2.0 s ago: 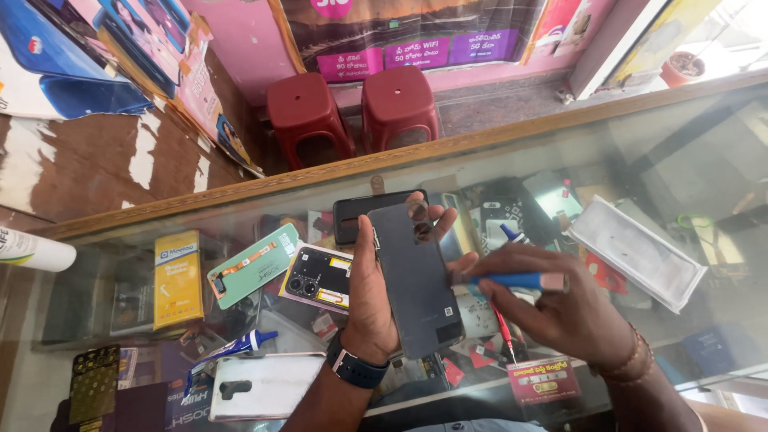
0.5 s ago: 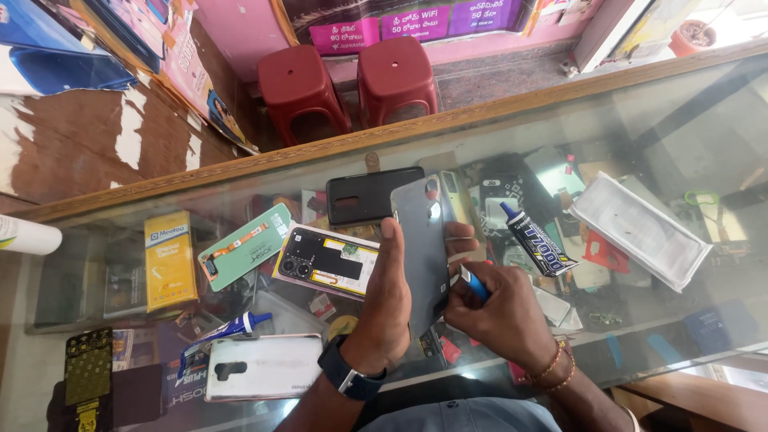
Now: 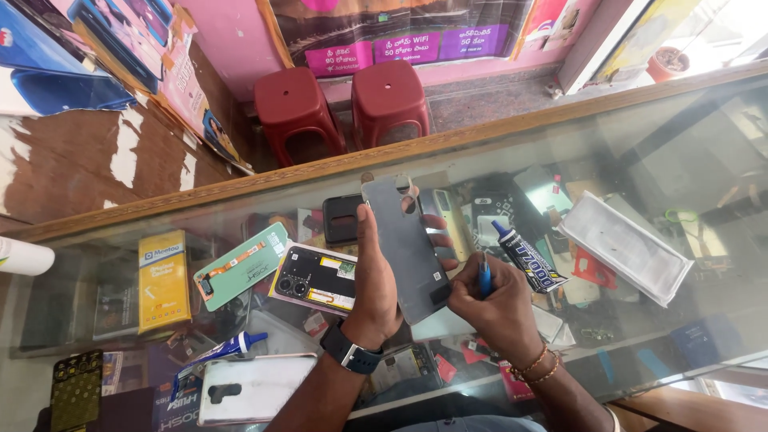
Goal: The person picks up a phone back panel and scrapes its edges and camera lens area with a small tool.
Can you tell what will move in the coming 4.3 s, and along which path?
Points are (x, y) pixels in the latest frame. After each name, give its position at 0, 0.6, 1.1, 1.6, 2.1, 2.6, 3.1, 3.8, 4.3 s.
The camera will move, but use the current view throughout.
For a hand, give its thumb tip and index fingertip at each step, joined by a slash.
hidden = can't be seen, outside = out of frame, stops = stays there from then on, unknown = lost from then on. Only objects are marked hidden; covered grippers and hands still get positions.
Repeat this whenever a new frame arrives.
dark grey phone back panel: (406, 250) (413, 254) (388, 246) (393, 248) (407, 259) (409, 260) (403, 261) (416, 265) (414, 265)
blue-handled scraper tool: (485, 277) (486, 278) (495, 279) (485, 275) (464, 296) (490, 291) (519, 295) (567, 261) (632, 235)
left hand: (359, 209)/(420, 196) (371, 226)/(425, 214) (346, 233)/(397, 201) (340, 219)/(409, 199) (365, 230)/(423, 216) (364, 231)/(420, 218) (361, 231)/(416, 217) (379, 231)/(434, 225) (378, 231)/(434, 232)
right hand: (453, 290)/(464, 293) (458, 287)/(464, 289) (472, 284)/(477, 289) (451, 289)/(455, 282) (448, 308)/(459, 290) (465, 280)/(478, 280) (493, 273)/(507, 275) (539, 236)/(552, 243) (601, 214)/(612, 226)

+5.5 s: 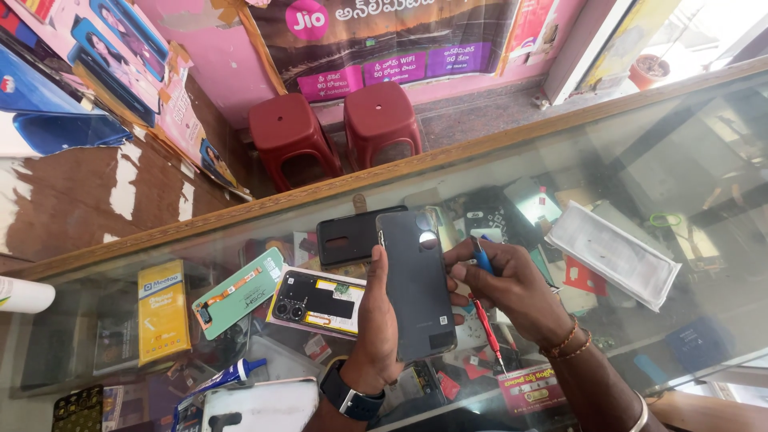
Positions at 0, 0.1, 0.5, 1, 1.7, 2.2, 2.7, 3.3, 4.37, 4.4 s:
dark grey phone back panel: (416, 283) (421, 285) (427, 290) (447, 257) (421, 240) (427, 244) (399, 248) (414, 253) (451, 277) (452, 279)
blue-handled scraper tool: (482, 259) (483, 257) (479, 275) (504, 230) (469, 186) (522, 188) (502, 252) (517, 260) (500, 233) (501, 234)
left hand: (372, 247)/(445, 253) (375, 250)/(446, 254) (381, 250)/(452, 259) (406, 219)/(470, 224) (379, 212)/(439, 212) (385, 221)/(441, 213) (344, 230)/(414, 207) (354, 231)/(428, 204) (407, 252)/(457, 237) (406, 252)/(459, 237)
right hand: (455, 270)/(448, 269) (451, 273)/(450, 272) (456, 263)/(459, 270) (476, 242)/(478, 242) (451, 202)/(452, 214) (506, 186)/(506, 201) (472, 268)/(485, 275) (476, 275)/(489, 280) (472, 253)/(465, 248) (472, 253)/(464, 248)

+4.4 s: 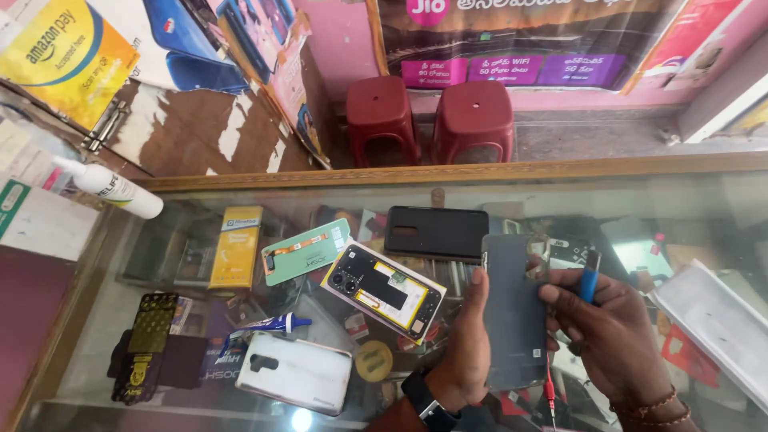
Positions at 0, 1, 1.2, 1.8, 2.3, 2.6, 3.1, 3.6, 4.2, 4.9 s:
blue-handled scraper tool: (589, 280) (581, 282) (564, 294) (600, 291) (584, 281) (578, 282) (580, 273) (594, 280) (582, 274) (619, 266)
left hand: (473, 268)/(536, 269) (472, 269)/(536, 269) (472, 271)/(535, 279) (473, 271)/(527, 285) (469, 265)/(526, 274) (467, 265)/(525, 279) (474, 271)/(538, 302) (479, 278)/(542, 296) (481, 277)/(531, 286) (466, 271)/(530, 278)
right hand: (547, 290)/(538, 282) (538, 283)/(529, 279) (538, 288)/(537, 281) (560, 276)/(563, 286) (551, 278)/(543, 267) (542, 281)/(536, 271) (542, 275)/(531, 274) (562, 265)/(536, 283) (556, 261)/(537, 282) (580, 259)/(572, 250)

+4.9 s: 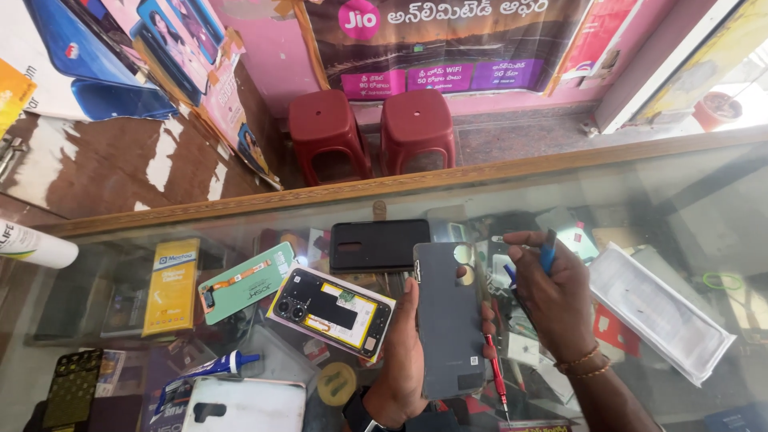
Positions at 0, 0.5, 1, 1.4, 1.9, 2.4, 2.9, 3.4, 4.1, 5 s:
dark grey phone back panel: (449, 319) (439, 329) (398, 268) (387, 280) (386, 252) (422, 258) (425, 262) (435, 275) (444, 275) (396, 303)
blue-handled scraper tool: (547, 253) (530, 259) (529, 296) (516, 314) (466, 289) (481, 304) (503, 311) (480, 328) (495, 335) (540, 329)
left hand: (405, 277)/(467, 276) (387, 279)/(451, 296) (386, 292)/(418, 255) (429, 297)/(438, 275) (415, 283)/(414, 297) (433, 294)/(429, 305) (436, 300)/(434, 310) (441, 314)/(438, 320) (459, 329)/(450, 320) (424, 342)/(429, 315)
right hand: (512, 251)/(505, 243) (494, 285)/(482, 258) (471, 298)/(468, 282) (466, 308)/(461, 289) (443, 289)/(438, 272) (456, 299)/(453, 288) (476, 312)/(474, 294) (462, 333)/(466, 313) (472, 328)/(482, 327) (497, 311)/(507, 325)

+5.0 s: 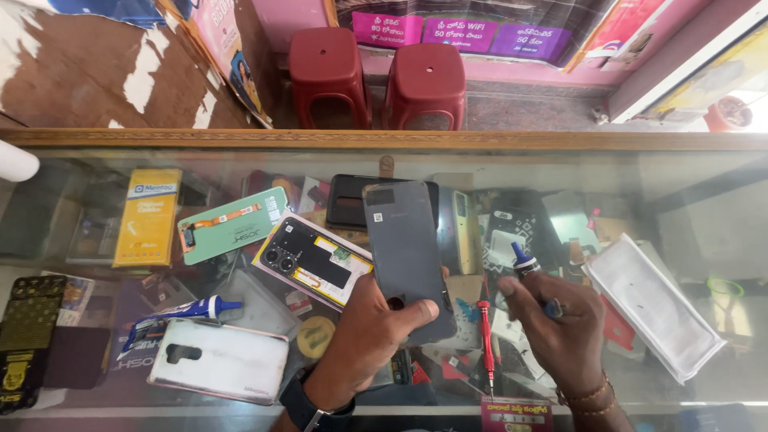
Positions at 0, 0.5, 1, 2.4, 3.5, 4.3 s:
dark grey phone back panel: (408, 262) (434, 261) (436, 255) (433, 190) (429, 199) (431, 210)
blue-handled scraper tool: (553, 308) (487, 351) (502, 304) (483, 217) (509, 213) (513, 220)
left hand: (433, 307)/(441, 280) (451, 312)/(438, 312) (452, 303)/(429, 315) (456, 209)/(454, 221) (453, 218)/(458, 219) (456, 225)/(462, 227)
right hand: (510, 285)/(518, 300) (483, 339)/(464, 311) (470, 298)/(481, 294) (469, 219)/(478, 213) (467, 222)/(459, 219) (477, 223)/(468, 224)

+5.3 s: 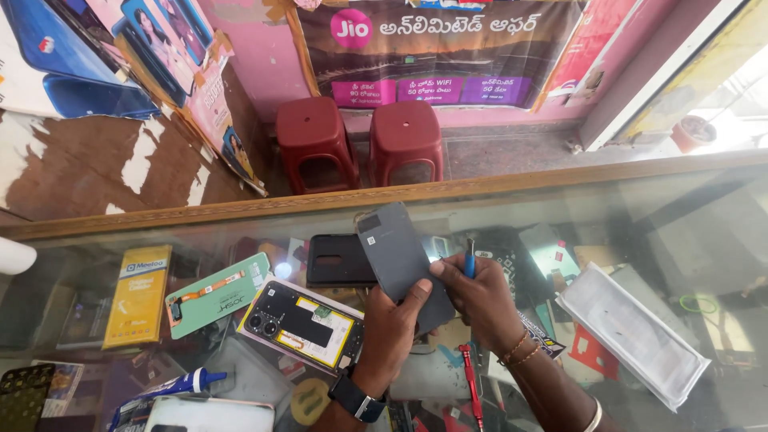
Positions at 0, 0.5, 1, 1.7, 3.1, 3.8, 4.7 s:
dark grey phone back panel: (403, 266) (406, 273) (404, 276) (369, 263) (364, 255) (412, 276) (406, 295)
blue-handled scraper tool: (470, 262) (467, 263) (462, 266) (489, 255) (465, 276) (476, 266) (460, 264)
left hand: (427, 279)/(433, 283) (428, 287)/(434, 287) (428, 291)/(435, 293) (396, 274)/(401, 279) (392, 272)/(395, 274) (432, 296)/(433, 294) (394, 289)/(382, 270)
right hand: (438, 266)/(434, 276) (436, 266)/(433, 280) (432, 270)/(428, 282) (441, 267)/(457, 273) (444, 277)/(447, 289) (443, 283)/(439, 278) (456, 275)/(450, 248)

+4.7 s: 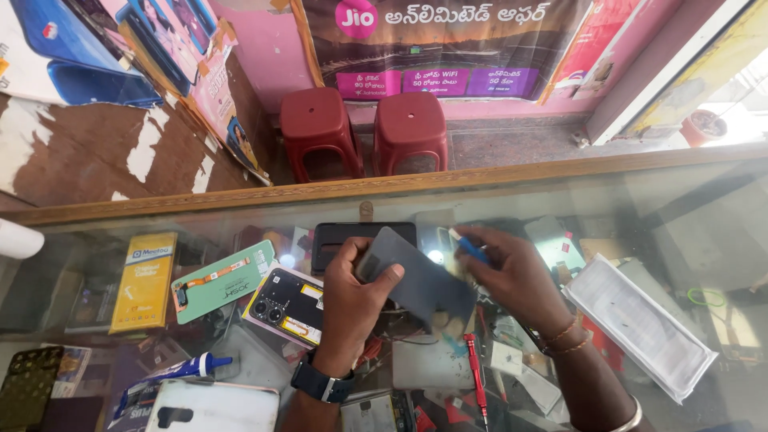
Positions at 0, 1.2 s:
dark grey phone back panel: (415, 278) (480, 235)
blue-handled scraper tool: (470, 248) (492, 239)
left hand: (403, 272)/(391, 253) (457, 295)/(450, 261)
right hand: (466, 259)/(461, 232) (470, 240)/(468, 229)

